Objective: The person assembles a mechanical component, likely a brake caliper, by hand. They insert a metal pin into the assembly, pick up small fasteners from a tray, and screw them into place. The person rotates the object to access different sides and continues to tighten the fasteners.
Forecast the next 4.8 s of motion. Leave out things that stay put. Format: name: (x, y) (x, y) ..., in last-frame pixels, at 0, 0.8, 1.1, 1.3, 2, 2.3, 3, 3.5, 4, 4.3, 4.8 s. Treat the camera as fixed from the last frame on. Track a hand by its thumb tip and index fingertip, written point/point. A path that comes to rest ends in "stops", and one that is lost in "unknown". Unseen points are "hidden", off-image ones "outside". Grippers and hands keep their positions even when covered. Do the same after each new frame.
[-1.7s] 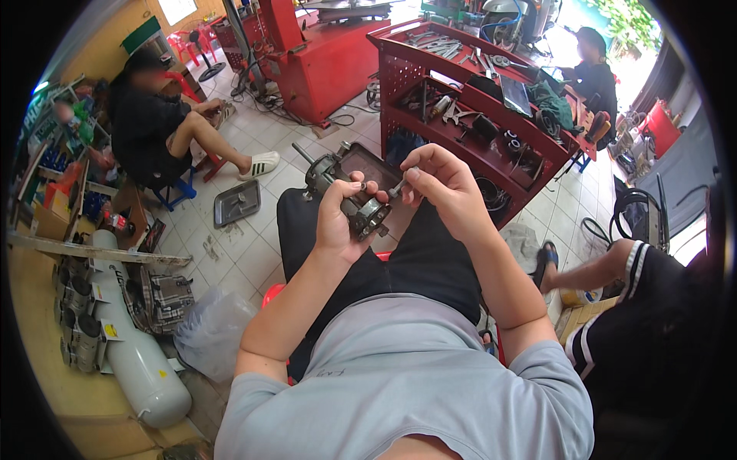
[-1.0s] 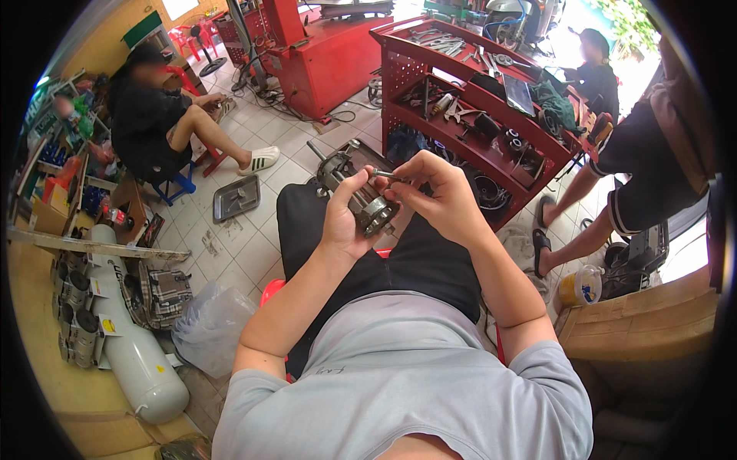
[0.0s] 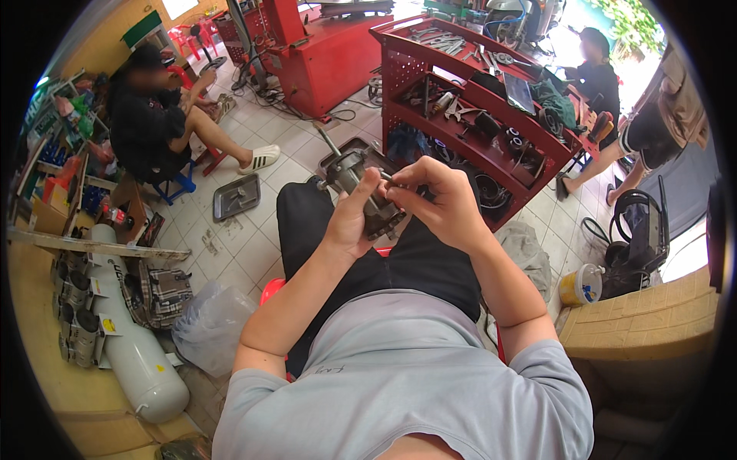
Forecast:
cylindrical metal assembly with shaft: (362, 190) (346, 184) stops
left hand: (377, 173)/(381, 178) (365, 174)/(361, 163) (368, 174)/(360, 166) stops
right hand: (395, 192)/(399, 182) (400, 183)/(392, 158) (398, 193)/(387, 178) (402, 186)/(394, 169) (401, 183)/(386, 167) (404, 184)/(386, 177) (407, 186)/(389, 179) (406, 187)/(388, 181) (406, 182)/(393, 174) stops

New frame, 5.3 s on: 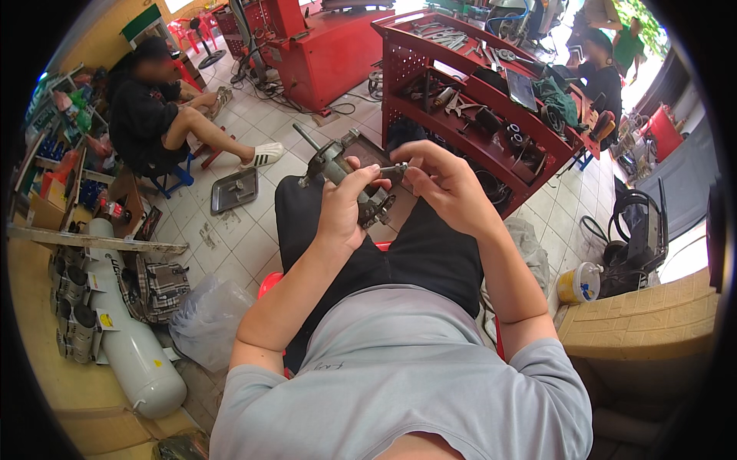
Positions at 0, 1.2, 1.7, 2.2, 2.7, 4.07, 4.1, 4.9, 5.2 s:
cylindrical metal assembly with shaft: (347, 179) (347, 179) (347, 183) (349, 182) (351, 182) (380, 203) (381, 203) (409, 156) (409, 156)
left hand: (372, 168)/(361, 162) (372, 169)/(360, 161) (347, 159)/(366, 156) (323, 156)/(351, 160) (322, 148)/(359, 158) (346, 182)/(397, 189) (345, 182)/(397, 189) (371, 196)/(369, 181) (381, 191)/(378, 177)
right hand: (412, 173)/(399, 166) (409, 176)/(397, 166) (411, 166)/(405, 159) (408, 166)/(405, 161) (408, 169)/(403, 160) (379, 199)/(387, 198) (381, 196)/(388, 197) (411, 159)/(416, 165) (410, 160)/(417, 167)

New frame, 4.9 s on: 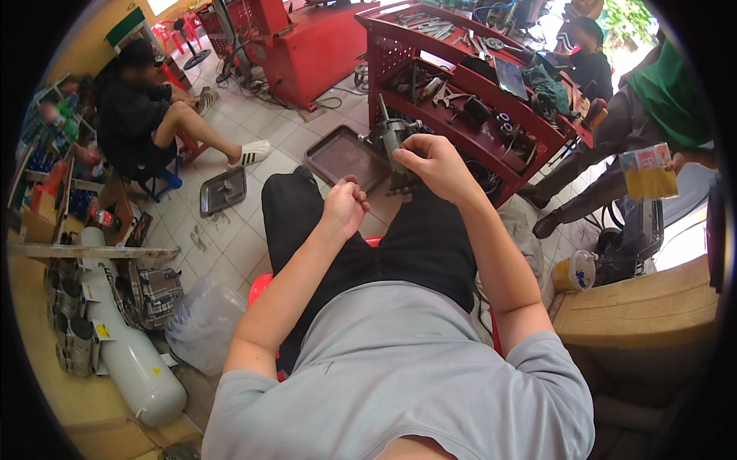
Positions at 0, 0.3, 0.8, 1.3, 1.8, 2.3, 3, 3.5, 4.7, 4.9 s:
cylindrical metal assembly with shaft: (395, 149) (395, 149) (389, 154) (380, 158) (363, 152) (378, 147) (391, 143) (397, 135) (357, 155) (357, 155)
left hand: (359, 192)/(355, 177) (368, 186)/(365, 172) (355, 161)/(360, 163) (362, 158)/(367, 156) (353, 145)/(358, 136) (372, 138)/(374, 130) (393, 146)/(395, 136) (394, 142)/(395, 127) (363, 168)/(363, 154) (360, 171)/(362, 157)
right hand: (397, 153)/(403, 159) (396, 154)/(404, 161) (391, 158)/(399, 163) (383, 171)/(388, 174) (371, 163)/(376, 158) (386, 162)/(393, 159) (400, 162)/(399, 161) (417, 157)/(416, 150) (391, 183)/(394, 164) (387, 185)/(392, 166)

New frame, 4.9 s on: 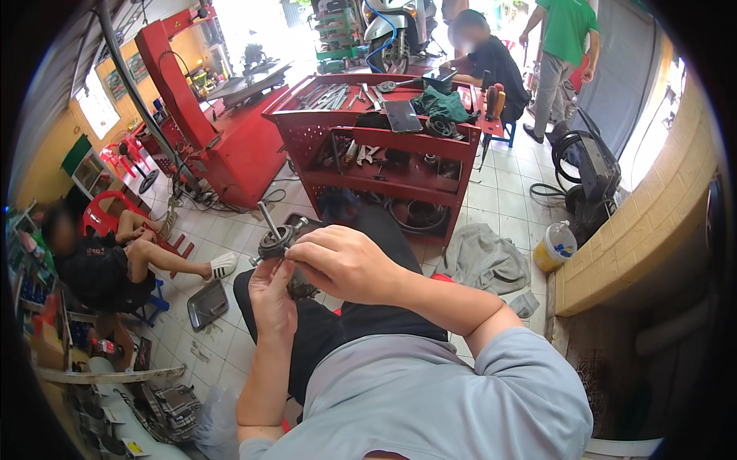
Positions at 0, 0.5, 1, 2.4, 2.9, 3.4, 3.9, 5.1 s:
metal bolt: (287, 252) (297, 254) (302, 258) (301, 257) (303, 257) (299, 256) (296, 255) (302, 256)
right hand: (303, 269)/(297, 255) (298, 262)/(328, 260) (295, 270)/(327, 263) (313, 265)/(314, 245) (311, 265)/(311, 244) (310, 268)/(308, 251) (305, 274)/(306, 259) (310, 265)/(323, 257)

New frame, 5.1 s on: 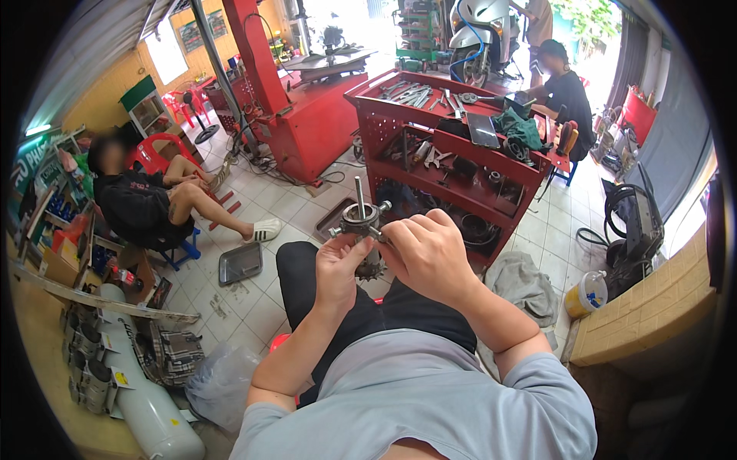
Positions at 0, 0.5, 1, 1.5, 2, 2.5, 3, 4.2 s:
right hand: (381, 246)/(397, 241) (382, 246)/(399, 244) (385, 246)/(402, 245) (383, 244)/(402, 246) (382, 244)/(404, 251) (385, 240)/(406, 256) (382, 251)/(388, 238) (381, 249)/(387, 232)

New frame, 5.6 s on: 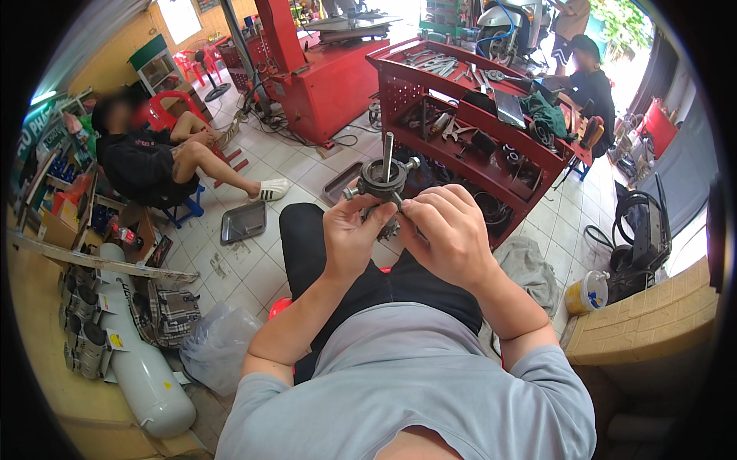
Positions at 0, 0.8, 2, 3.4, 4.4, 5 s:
cylindrical metal assembly with shaft: (383, 187) (385, 188) (385, 189) (387, 187) (388, 190) (390, 204)
left hand: (392, 211)/(391, 200) (392, 212)/(391, 202) (393, 212)/(393, 201) (394, 214)/(393, 204) (394, 216)/(393, 206) (397, 235)/(393, 215)
right hand: (403, 219)/(410, 212) (414, 221)/(421, 205) (401, 220)/(420, 213) (400, 224)/(407, 206) (410, 221)/(413, 204) (401, 250)/(404, 235)

